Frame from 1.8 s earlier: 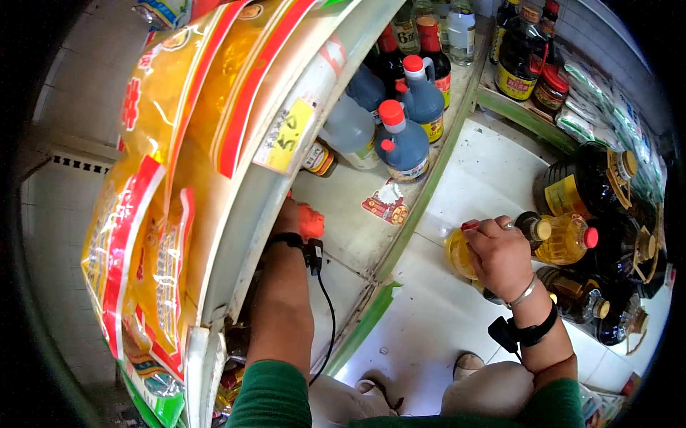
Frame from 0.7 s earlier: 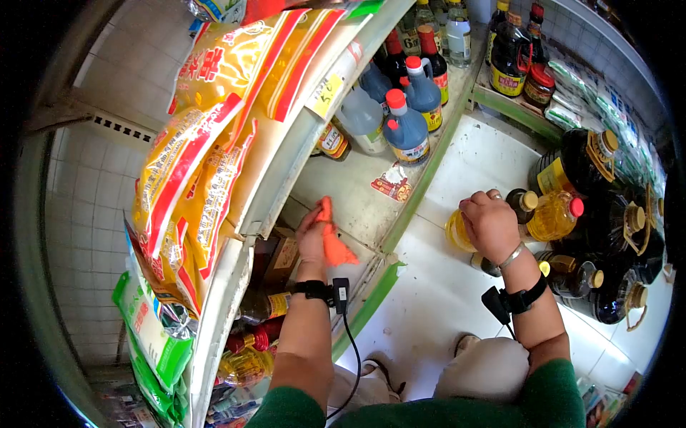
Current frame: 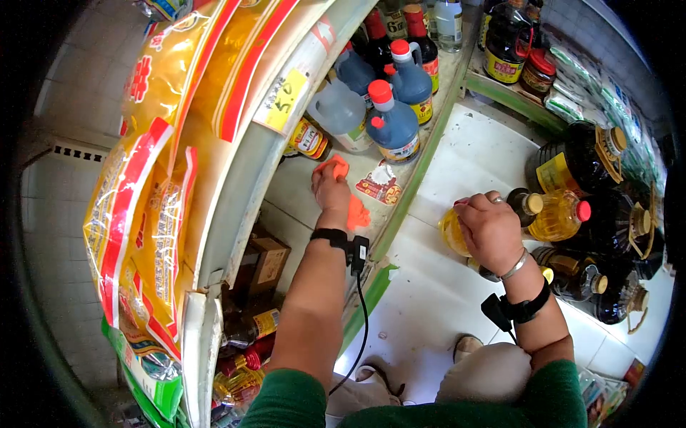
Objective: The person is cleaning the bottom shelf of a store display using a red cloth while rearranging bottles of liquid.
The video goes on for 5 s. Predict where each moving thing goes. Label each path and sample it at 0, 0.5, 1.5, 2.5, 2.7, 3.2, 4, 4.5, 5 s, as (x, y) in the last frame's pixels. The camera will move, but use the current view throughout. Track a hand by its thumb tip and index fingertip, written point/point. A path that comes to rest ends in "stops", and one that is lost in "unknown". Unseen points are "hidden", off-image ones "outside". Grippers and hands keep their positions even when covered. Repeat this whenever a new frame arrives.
red-orange cleaning cloth: (347, 195) (376, 194) (344, 234) (345, 229) (345, 217) (365, 183) (357, 242) (348, 264) (340, 288)
left hand: (340, 174)/(331, 161) (375, 197)/(383, 182) (341, 223)/(335, 206) (328, 209)/(321, 202) (324, 195)/(318, 185) (364, 175)/(366, 162) (353, 246)/(368, 234) (345, 263)/(358, 248) (342, 264)/(353, 251)
right hand: (467, 222)/(460, 210) (466, 224)/(462, 214) (393, 190)/(391, 174) (450, 228)/(453, 203) (449, 225)/(452, 207) (452, 226)/(450, 208) (454, 227)/(461, 223) stops

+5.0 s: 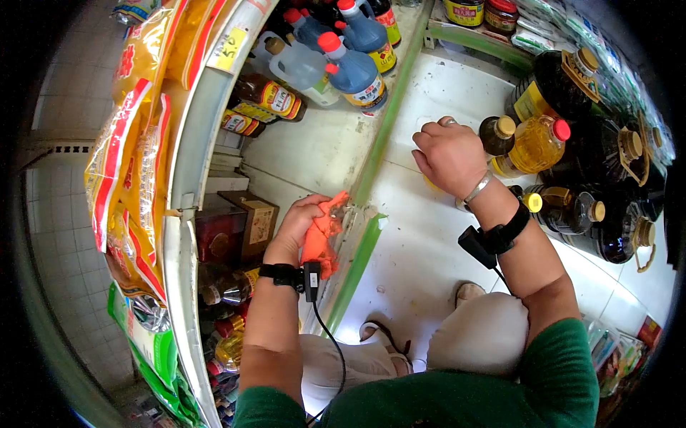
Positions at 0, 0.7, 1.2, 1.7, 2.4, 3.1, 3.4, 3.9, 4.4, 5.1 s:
red-orange cleaning cloth: (323, 233) (323, 213) (306, 226) (304, 229) (326, 252) (328, 210) (319, 173) (360, 130) (346, 172) (321, 215)
left hand: (322, 208)/(332, 196) (330, 187)/(341, 185) (300, 191)/(306, 199) (289, 208)/(291, 197) (325, 228)/(326, 231) (319, 187)/(329, 179) (301, 145)/(303, 142) (359, 134)/(366, 122) (347, 172)/(351, 169) (307, 193)/(326, 172)
right hand: (423, 152)/(426, 146) (421, 150)/(423, 144) (420, 150)/(424, 145) (421, 150)/(422, 141) (415, 149)/(422, 144) (420, 151)/(421, 142) (415, 148)/(421, 141) (415, 150)/(410, 137) (420, 152)/(419, 142) (424, 149)/(418, 138)

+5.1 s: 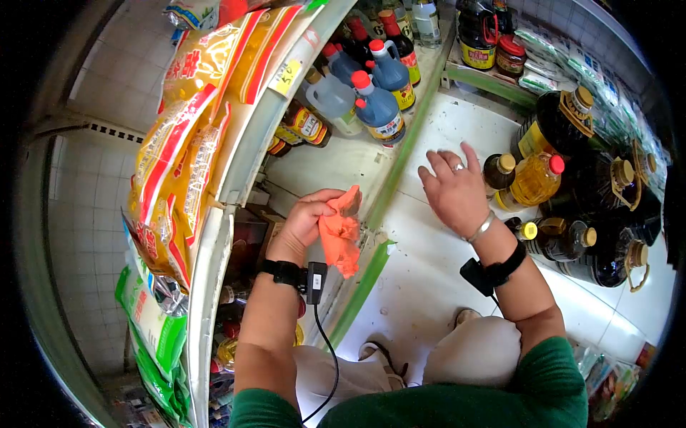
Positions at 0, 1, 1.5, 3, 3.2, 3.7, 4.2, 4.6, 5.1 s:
red-orange cleaning cloth: (340, 231) (396, 246) (396, 250) (340, 227) (336, 197) (344, 224) (308, 205) (313, 208) (314, 240)
left hand: (330, 210)/(347, 194) (389, 243)/(378, 232) (378, 247)/(374, 225) (331, 207)/(318, 212) (319, 189)/(318, 187) (334, 226)/(325, 214) (315, 218)/(309, 205) (324, 219)/(319, 211) (322, 247)/(314, 233)
right hand: (434, 179)/(430, 169) (409, 245)/(412, 248) (407, 241)/(412, 249) (422, 188)/(421, 181) (424, 190)/(422, 184) (423, 190)/(420, 181) (425, 191)/(423, 183) stops

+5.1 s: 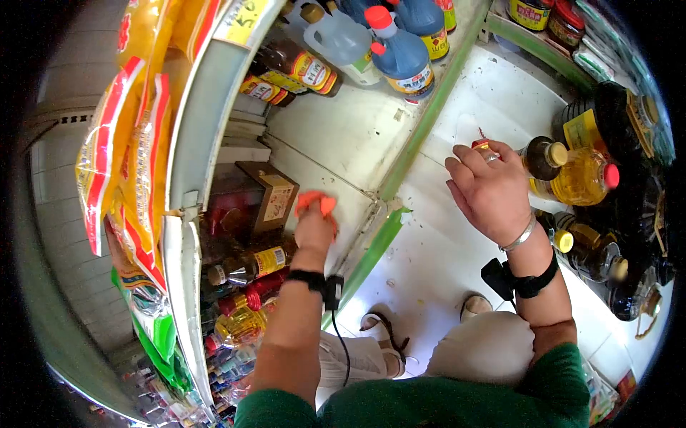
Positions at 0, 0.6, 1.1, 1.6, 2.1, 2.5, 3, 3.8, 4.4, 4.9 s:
red-orange cleaning cloth: (317, 207) (295, 143) (356, 137) (298, 116) (367, 101) (392, 123) (357, 178) (357, 184) (349, 223) (353, 199)
left hand: (327, 215)/(318, 198) (303, 140)/(303, 146) (360, 156)/(365, 139) (298, 109)/(299, 118) (372, 108)/(376, 98) (394, 141)/(402, 133) (349, 202)/(365, 192) (357, 199)/(368, 192) (354, 216)/(353, 202) (352, 186)/(361, 177)
right hand: (460, 180)/(455, 161) (460, 166)/(462, 150) (460, 173)/(457, 150) (459, 170)/(459, 150) (455, 172)/(456, 152) (458, 172)/(463, 159) (457, 171)/(462, 160) (461, 176)/(463, 163) (461, 178)/(467, 174) (460, 177)/(470, 173)

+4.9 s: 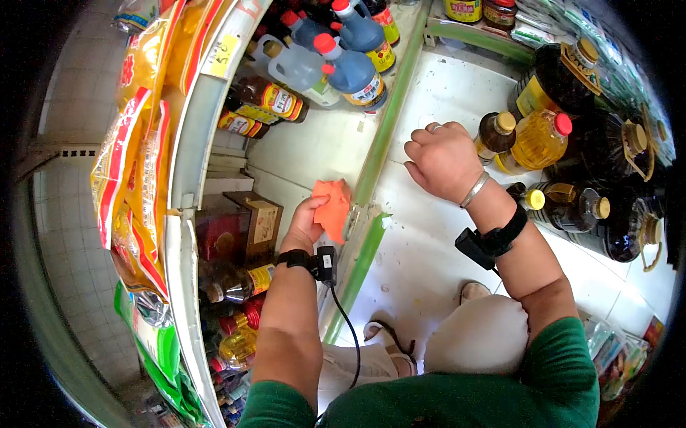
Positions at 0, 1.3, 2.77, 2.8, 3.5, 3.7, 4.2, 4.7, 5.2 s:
red-orange cleaning cloth: (331, 208) (336, 195) (362, 162) (365, 156) (369, 162) (372, 151) (381, 136) (410, 284) (370, 223)
left hand: (328, 196)/(336, 187) (329, 184)/(333, 175) (383, 184)/(381, 178) (385, 179)/(384, 173) (380, 189)/(378, 186) (387, 175)/(385, 173) (398, 155)/(401, 152) (391, 281)/(400, 276) (374, 239)/(376, 219)
right hand: (416, 161)/(423, 156) (411, 156)/(416, 149) (421, 150)/(421, 139) (421, 150)/(421, 138) (421, 152)/(423, 141) (418, 149)/(419, 138) (421, 150)/(426, 143) stops

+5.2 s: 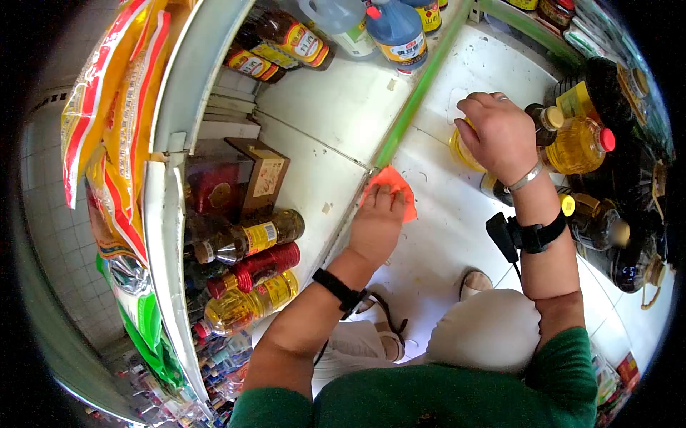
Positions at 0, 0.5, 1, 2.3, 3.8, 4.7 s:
red-orange cleaning cloth: (390, 192) (360, 279) (347, 244) (421, 207) (276, 106) (331, 78)
left hand: (391, 210)/(397, 189) (356, 267)/(347, 276) (332, 245)/(346, 248) (428, 192)/(424, 197) (260, 94)/(265, 87) (344, 86)/(340, 77)

